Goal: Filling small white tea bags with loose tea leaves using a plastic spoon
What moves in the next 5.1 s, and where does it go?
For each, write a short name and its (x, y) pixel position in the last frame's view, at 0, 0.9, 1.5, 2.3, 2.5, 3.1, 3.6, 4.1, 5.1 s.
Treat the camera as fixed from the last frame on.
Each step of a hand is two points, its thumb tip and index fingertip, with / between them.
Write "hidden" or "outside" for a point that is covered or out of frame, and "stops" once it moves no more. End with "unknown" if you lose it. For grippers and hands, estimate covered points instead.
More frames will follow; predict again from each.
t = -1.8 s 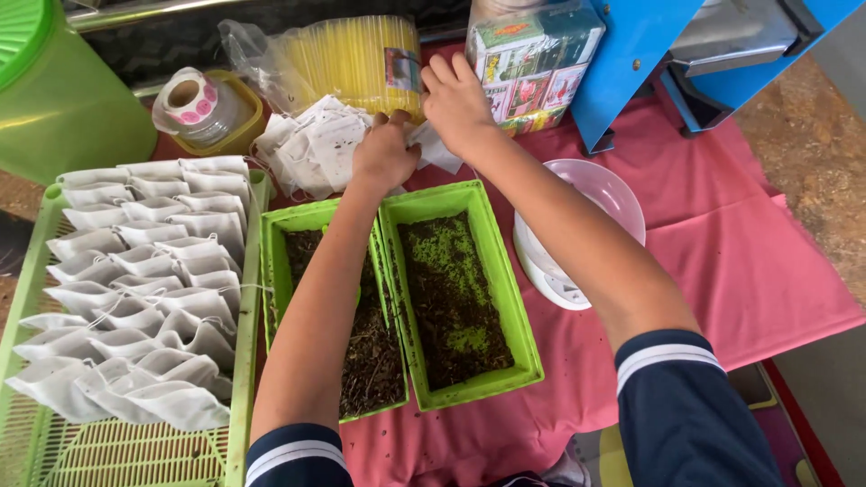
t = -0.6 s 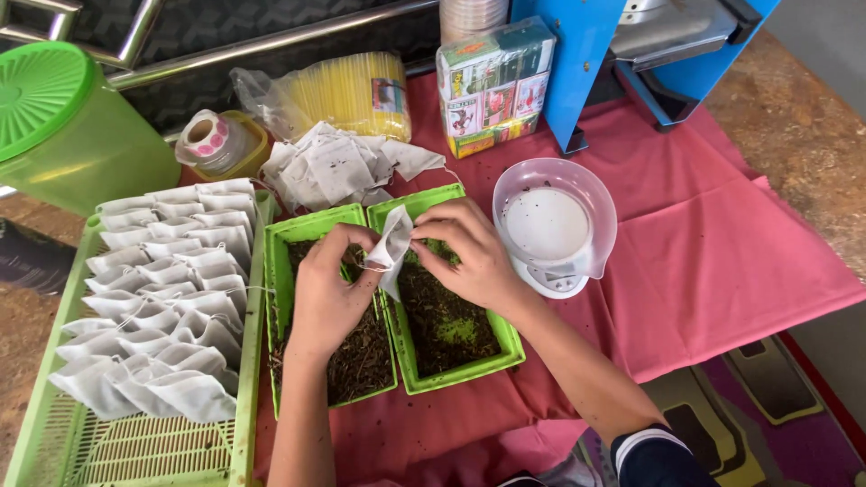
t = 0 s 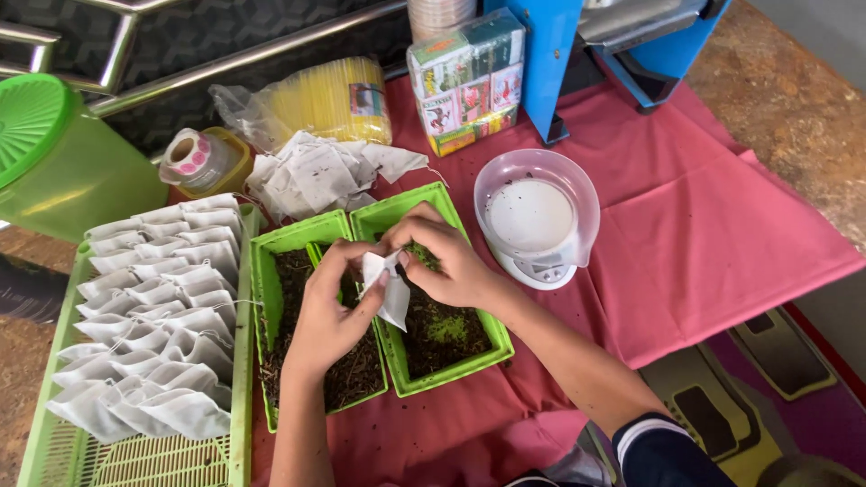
white drawstring tea bag: (386, 287) (381, 295) (376, 283) (380, 274) (365, 252) (359, 251) (363, 269) (362, 258) (247, 237)
left hand: (383, 277)/(383, 251) (363, 271)/(362, 272) (345, 264)/(352, 265) (350, 257)/(352, 259) (354, 257)/(350, 250) (359, 254)/(355, 256) (367, 258)/(364, 257) (369, 257)/(352, 258) (231, 251)/(217, 238)
right hand: (399, 253)/(394, 254) (384, 272)/(393, 272) (386, 255)/(388, 253) (390, 246)/(380, 244) (387, 251)/(376, 225) (382, 263)/(377, 243) (385, 257)/(384, 252) (390, 245)/(384, 242) (329, 265)/(336, 261)

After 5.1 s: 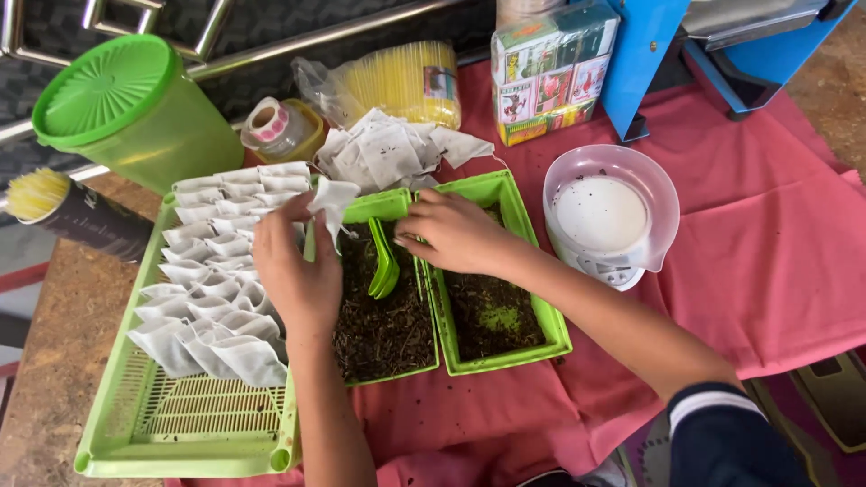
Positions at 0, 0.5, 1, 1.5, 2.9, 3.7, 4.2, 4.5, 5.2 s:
white drawstring tea bag: (333, 203) (295, 203) (296, 200) (299, 204) (309, 200) (315, 212) (318, 233) (321, 233) (327, 232)
green plastic spoon: (383, 264) (382, 265) (384, 226) (374, 262) (438, 221) (369, 233) (357, 241) (361, 270) (378, 253)
green plastic spoon: (388, 271) (388, 271) (388, 271) (387, 273) (452, 239) (443, 233) (436, 229) stops
left hand: (317, 214)/(308, 200) (282, 213)/(272, 198) (289, 213)/(280, 199) (293, 217)/(284, 199) (298, 215)/(288, 199) (305, 219)/(291, 199) (305, 221)/(293, 219) (312, 222)/(302, 214) (317, 231)/(329, 211)
right hand: (399, 241)/(404, 238) (370, 242)/(387, 235) (392, 204)/(397, 195) (349, 236)/(354, 221) (427, 194)/(444, 187) (379, 227)/(364, 215) (366, 242)/(352, 240) (362, 270)/(367, 280) (378, 254)/(385, 269)

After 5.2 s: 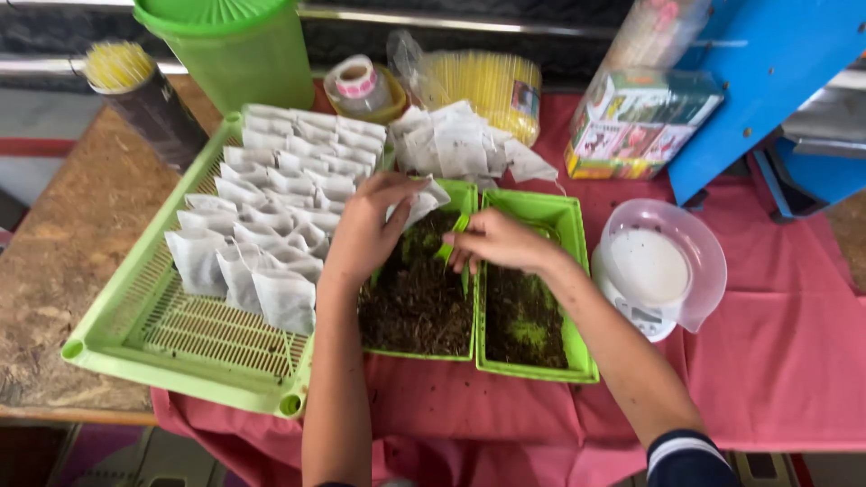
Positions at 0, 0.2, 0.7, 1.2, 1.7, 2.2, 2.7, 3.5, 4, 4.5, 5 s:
white drawstring tea bag: (421, 202) (417, 215) (417, 239) (422, 245) (433, 248) (425, 260) (422, 260) (418, 263) (418, 250) stops
green plastic spoon: (452, 238) (473, 230) (474, 230) (474, 216) (472, 211) (466, 213) (461, 213) (463, 206) (472, 206) (461, 249) (462, 247)
left hand: (412, 198)/(430, 183) (402, 212)/(419, 194) (406, 239)/(410, 229) (414, 239)/(424, 232) (438, 258)/(430, 211) (439, 255)/(419, 216) (442, 262)/(423, 216) (436, 249)/(415, 228) (431, 243)/(418, 214) stops
right hand: (452, 239)/(451, 255) (475, 228)/(474, 243) (495, 209)/(492, 219) (499, 197)/(492, 209) (489, 197)/(483, 208) (480, 209)/(470, 213) (475, 215)/(462, 204) (485, 211)/(472, 194) (491, 198)/(478, 183) (466, 241)/(460, 245) (477, 220)/(477, 235)

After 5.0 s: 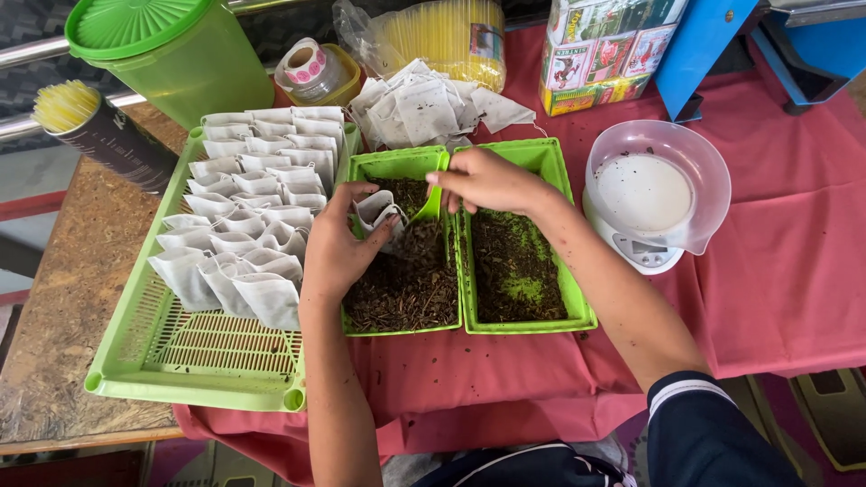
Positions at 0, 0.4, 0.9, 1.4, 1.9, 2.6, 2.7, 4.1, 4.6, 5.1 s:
white drawstring tea bag: (380, 218) (383, 222) (389, 229) (390, 230) (385, 220) (385, 222) (386, 220) (413, 188) (407, 209) (402, 214)
green plastic spoon: (428, 211) (427, 186) (408, 164) (393, 175) (409, 157) (423, 217) (426, 233) stops
left hand: (393, 217)/(373, 185) (388, 225)/(374, 183) (397, 220)/(370, 179) (397, 218)/(367, 177) (385, 212)/(355, 169) (388, 213)/(360, 171) (381, 207)/(358, 170) (396, 206)/(395, 199) (384, 201)/(382, 200) (378, 209)/(377, 204)
right hand: (436, 179)/(441, 195) (441, 144)/(443, 164) (422, 154)/(411, 151) (414, 180)/(394, 165) (427, 155)/(411, 138) (422, 207)/(411, 157) (415, 212)/(403, 170) (432, 165)/(422, 166) (489, 178)/(495, 155) (494, 189)/(482, 158)

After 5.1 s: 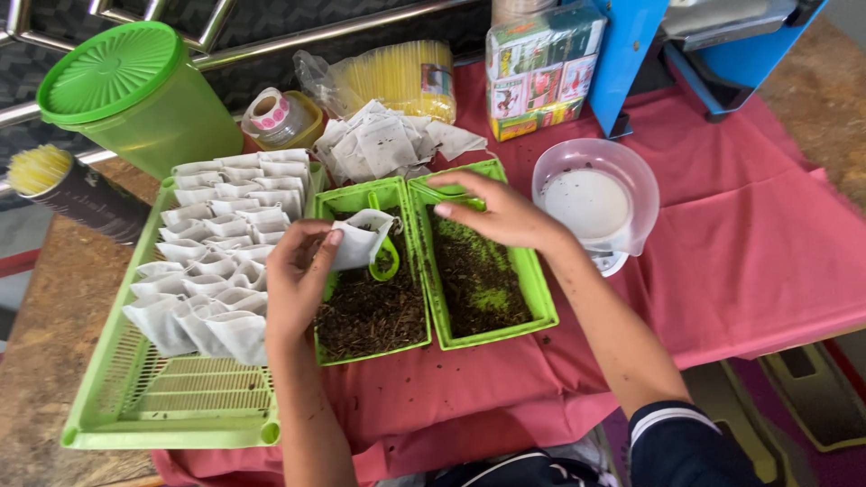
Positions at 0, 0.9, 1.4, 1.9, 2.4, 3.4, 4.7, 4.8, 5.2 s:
white drawstring tea bag: (360, 239) (420, 195) (421, 194) (417, 202) (413, 202) (413, 203) (413, 207) (417, 206) (426, 202)
left hand: (336, 236)/(335, 232) (388, 191)/(387, 194) (388, 193)/(387, 195) (389, 196)/(389, 197) (387, 198)/(385, 199) (386, 197)/(385, 200) (385, 200)/(386, 197) (387, 200)/(389, 196) (435, 231)/(417, 210)
right hand: (439, 209)/(428, 182) (453, 175)/(449, 170) (453, 175)/(449, 171) (446, 190)/(443, 176) (442, 193)/(441, 184) (439, 195)/(441, 187) (436, 201)/(434, 192) (439, 199)/(438, 191) (455, 184)/(453, 176)

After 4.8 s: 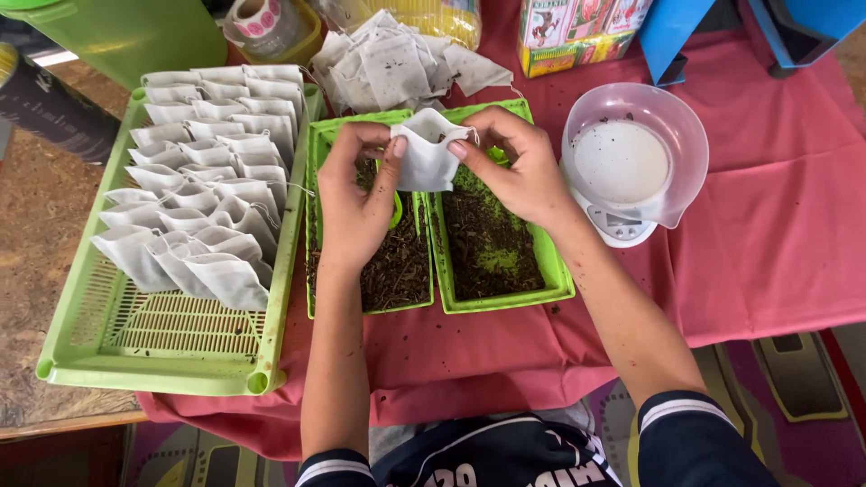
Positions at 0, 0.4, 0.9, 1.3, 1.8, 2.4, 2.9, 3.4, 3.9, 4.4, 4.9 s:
white drawstring tea bag: (429, 153) (439, 148) (421, 139) (424, 126) (412, 118) (422, 113) (423, 99) (410, 118) (407, 128) (415, 118) (399, 111)
left hand: (393, 142)/(396, 137) (448, 185)/(428, 157) (441, 173)/(415, 140) (436, 168)/(416, 147) (424, 161)/(406, 138) (430, 172)/(411, 143) (414, 106)/(402, 101) (419, 161)/(419, 133) (412, 169)/(408, 139) (413, 165)/(401, 149) (403, 164)/(387, 147)
right hand: (455, 146)/(455, 136) (475, 129)/(473, 119) (451, 156)/(448, 149) (466, 146)/(462, 146) (471, 130)/(474, 99) (443, 94)/(442, 27) (451, 75)/(460, 49) (439, 97)/(441, 81) (433, 115)/(434, 90) (431, 149)/(421, 121) (431, 119)/(437, 97)

